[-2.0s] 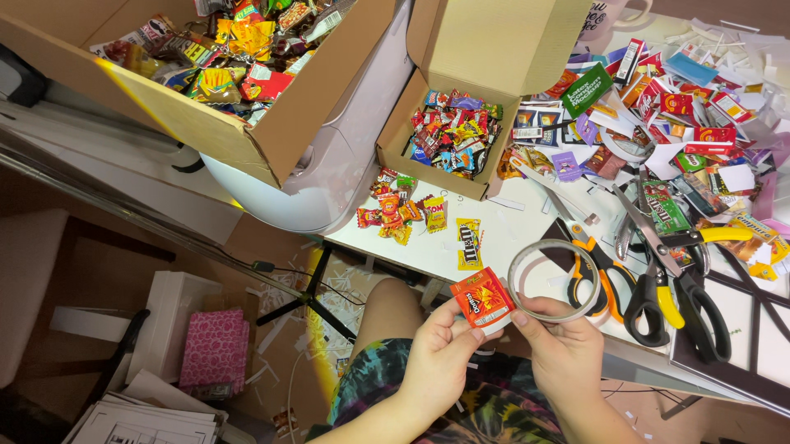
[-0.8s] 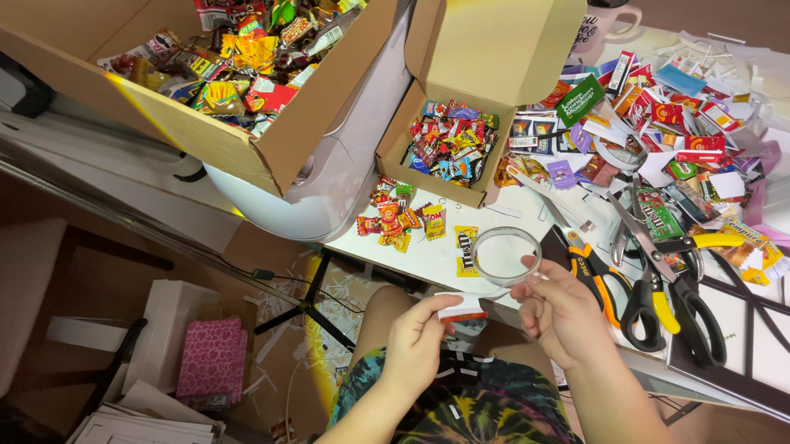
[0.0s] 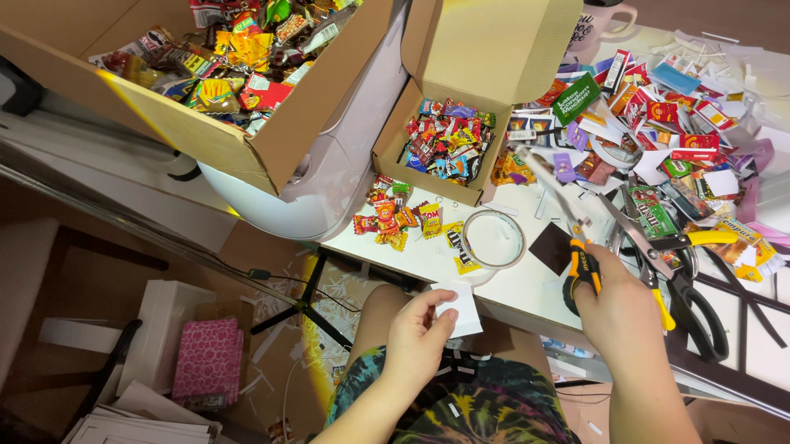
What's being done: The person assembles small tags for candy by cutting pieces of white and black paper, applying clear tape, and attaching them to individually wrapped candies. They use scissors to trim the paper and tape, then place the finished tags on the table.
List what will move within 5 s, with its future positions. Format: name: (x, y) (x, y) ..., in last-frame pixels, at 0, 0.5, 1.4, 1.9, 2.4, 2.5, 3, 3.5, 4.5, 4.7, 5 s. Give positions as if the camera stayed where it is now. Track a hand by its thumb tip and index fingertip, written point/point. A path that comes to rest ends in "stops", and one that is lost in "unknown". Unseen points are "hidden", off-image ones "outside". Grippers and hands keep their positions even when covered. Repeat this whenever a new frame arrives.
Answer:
red printed paper wrapper with white back: (458, 308) (460, 309) (458, 303) (462, 303) (464, 306) (465, 307) (463, 306) (458, 307) (472, 347) (465, 343) (453, 327)
orange and black scissors: (578, 250) (572, 261) (507, 340) (501, 348) (496, 344) (496, 344) (494, 345) (511, 342) (544, 323) (526, 310) (519, 306)
left hand: (453, 314)/(454, 299) (455, 314)/(454, 291) (450, 306)/(447, 283) (454, 307)/(452, 283) (457, 314)/(453, 291) (459, 315)/(456, 292) (459, 316)/(444, 282) (453, 313)/(441, 289) (464, 342)/(465, 304) (461, 340)/(454, 292) (464, 337)/(461, 325)
right hand: (588, 288)/(589, 248) (588, 292)/(584, 255) (512, 392)/(488, 320) (505, 398)/(486, 339) (497, 388)/(483, 328) (495, 386)/(481, 326) (490, 384)/(482, 325) (555, 393)/(493, 319) (502, 367)/(528, 300) (487, 347)/(511, 287) (478, 343)/(505, 286)

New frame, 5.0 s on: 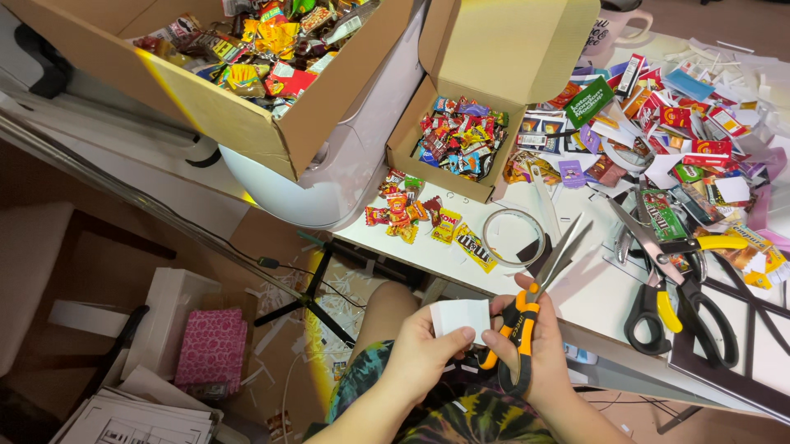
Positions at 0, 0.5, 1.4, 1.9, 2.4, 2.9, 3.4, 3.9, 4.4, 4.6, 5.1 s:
red printed paper wrapper with white back: (462, 319) (446, 292) (449, 297) (450, 297) (450, 297) (451, 299) (452, 301) (431, 298) (421, 298) (415, 302) (392, 286)
orange and black scissors: (528, 300) (476, 347) (478, 349) (480, 349) (481, 349) (481, 350) (485, 346) (494, 350) (480, 347) (472, 348) (483, 340)
thin white paper offcut: hidden hidden hidden hidden hidden hidden hidden (487, 293) (465, 287) (447, 288) (425, 283)
left hand: (472, 329)/(469, 318) (453, 299)/(449, 290) (460, 305)/(456, 294) (461, 306)/(457, 294) (462, 307)/(457, 294) (463, 309)/(459, 294) (464, 310)/(460, 298) (443, 300)/(449, 304) (432, 299)/(455, 282) (426, 303)/(437, 292) (402, 286)/(411, 283)
right hand: (486, 335)/(514, 281) (466, 399)/(459, 325) (467, 397)/(460, 348) (477, 393)/(464, 355) (476, 391)/(463, 347) (472, 384)/(466, 354) (473, 380)/(466, 346) (530, 410)/(472, 359) (521, 395)/(455, 351) (515, 393)/(449, 351) (534, 372)/(459, 341)

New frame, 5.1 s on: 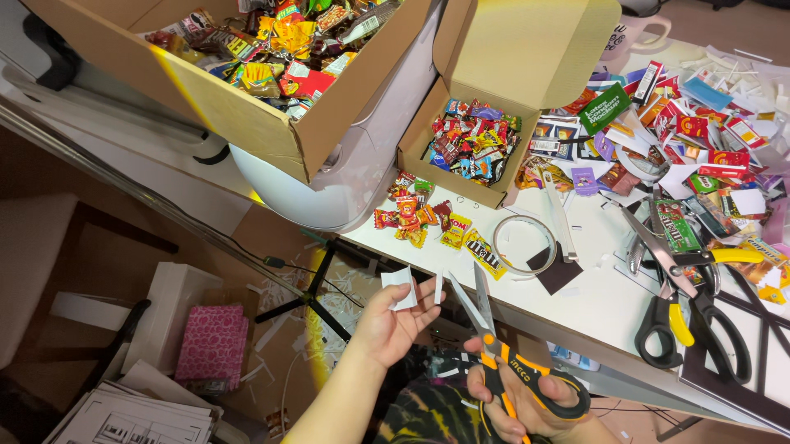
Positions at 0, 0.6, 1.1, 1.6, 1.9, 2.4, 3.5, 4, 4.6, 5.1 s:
red printed paper wrapper with white back: (399, 289) (398, 288) (391, 299) (445, 303) (460, 316) (486, 343) (484, 328) (483, 322) (480, 319) (486, 277)
orange and black scissors: (494, 348) (491, 340) (523, 336) (589, 249) (591, 249) (598, 247) stops
left hand: (409, 288)/(419, 286) (407, 286)/(415, 285) (400, 300)/(399, 296) (449, 310)/(443, 289) (462, 312)/(477, 297) (492, 337)/(497, 326) (459, 322)/(447, 283) (463, 330)/(456, 293) (457, 321)/(462, 313) (476, 300)/(476, 284)
right hand: (545, 381)/(467, 346) (539, 347)/(467, 339) (507, 389)/(502, 312) (575, 288)/(593, 246) (582, 286)/(590, 248) (489, 343)/(486, 330) (504, 354)/(499, 348) (515, 334)/(505, 330) (504, 325)/(503, 307) (545, 281)/(548, 264)

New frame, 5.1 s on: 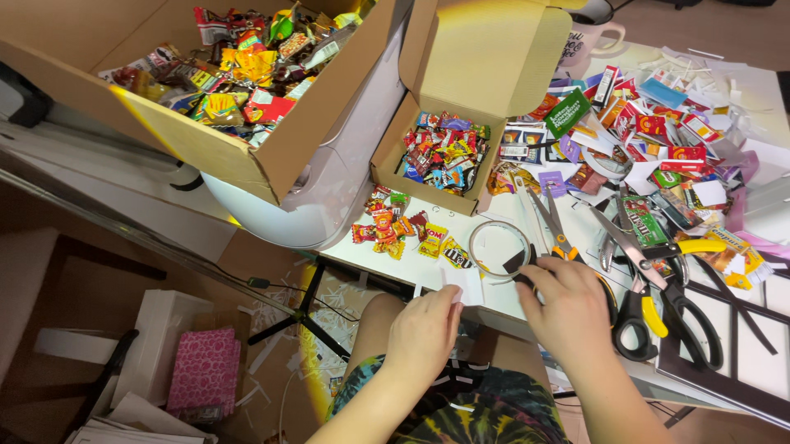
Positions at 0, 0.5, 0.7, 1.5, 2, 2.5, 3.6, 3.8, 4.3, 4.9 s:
roll of tape: (500, 249) (510, 225) (493, 243) stops
orange and black scissors: (563, 248) (563, 248) (563, 248) (563, 248) (563, 248) (563, 255) (461, 398) (461, 397) (462, 386) (461, 388)
black square sheet: (520, 261) (511, 269) (522, 266) (548, 283) (490, 310) (461, 309) (412, 283) (406, 281) (422, 296) (426, 299)
left hand: (457, 308)/(456, 292) (459, 318)/(470, 301) (460, 308)/(466, 293) (478, 314)/(479, 292) (479, 307)/(492, 299) (433, 296)/(485, 298) (378, 271)/(424, 249) (372, 271)/(418, 246) (381, 275)/(438, 266) (385, 279)/(441, 272)
right hand: (522, 284)/(524, 268) (512, 255)/(515, 235) (510, 283)/(531, 273) (531, 291)/(517, 274) (509, 351)/(502, 332) (553, 287)/(574, 258) (467, 443)/(434, 384) outside/(435, 387) (474, 434)/(436, 378) (469, 422)/(439, 391)

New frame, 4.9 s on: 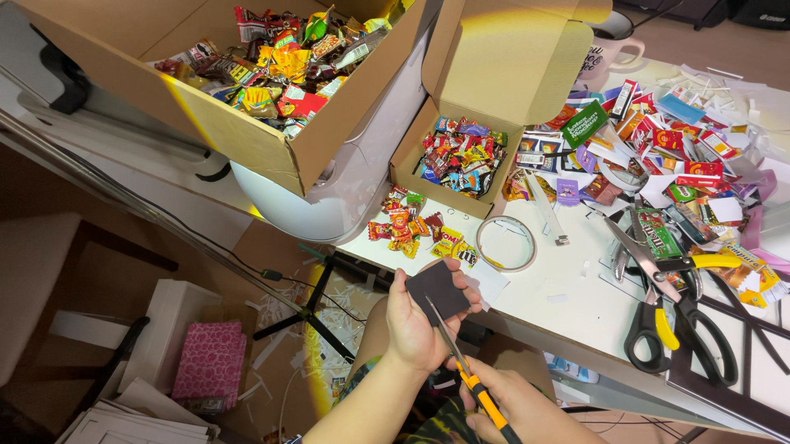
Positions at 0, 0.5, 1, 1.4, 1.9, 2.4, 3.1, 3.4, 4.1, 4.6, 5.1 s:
orange and black scissors: (470, 379) (468, 376) (472, 373) (475, 371) (475, 364) (544, 305) (603, 283) (557, 261) (551, 268) stops
black square sheet: (438, 292) (441, 293) (458, 302) (469, 306) (467, 300) (490, 316) (553, 249) stops
narrow black strip with white backing: hidden hidden hidden (447, 303) (443, 307) (453, 312) (465, 319) (468, 319) (474, 323) stops
left hand: (399, 270)/(455, 267) (404, 272)/(460, 269) (423, 279)/(479, 280) (434, 280)/(490, 286) (422, 273)/(474, 270) (465, 295)/(494, 275) (485, 316)/(489, 298) (441, 288)/(486, 278) (412, 288)/(487, 272) (408, 297)/(478, 273) (405, 297)/(482, 277)
right hand: (475, 416)/(447, 384) (456, 426)/(441, 365) (459, 418)/(452, 378) (457, 414)/(455, 389) (459, 420)/(454, 378) (507, 334)/(520, 294) (560, 283)/(593, 260) (561, 307)/(566, 251) (478, 349)/(478, 342) (472, 351)/(473, 348) (476, 354)/(476, 352)

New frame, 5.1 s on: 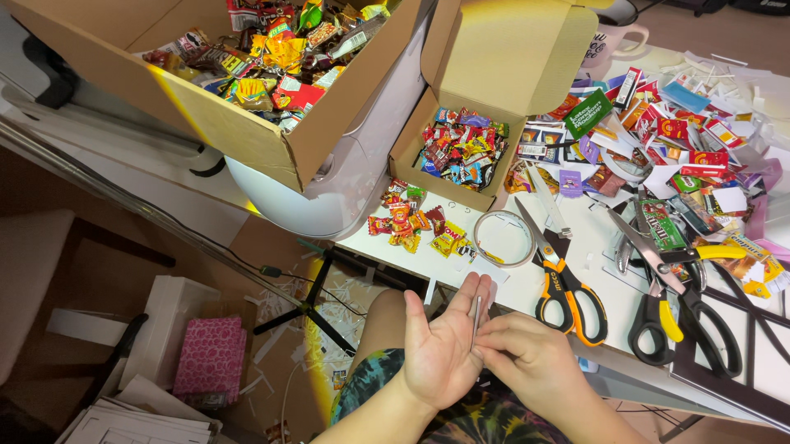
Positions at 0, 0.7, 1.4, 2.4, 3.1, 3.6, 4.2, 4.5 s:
narrow black strip with white backing: (476, 316) (478, 315) (494, 311) (501, 367) (491, 340) (480, 339) (477, 340) (479, 349)
left hand: (405, 293)/(483, 272) (404, 297)/(482, 273) (498, 339)/(489, 280) (475, 386)/(504, 344) (462, 342)/(460, 346) (474, 353)/(467, 352) (472, 348)/(470, 351) (474, 351)/(470, 358)
right hand: (477, 350)/(477, 348) (483, 348)/(480, 347) (491, 335)/(498, 332) (553, 325)/(545, 333) (573, 330)/(556, 326) (481, 348)/(482, 322) (485, 347)/(479, 327) (489, 349)/(476, 331)

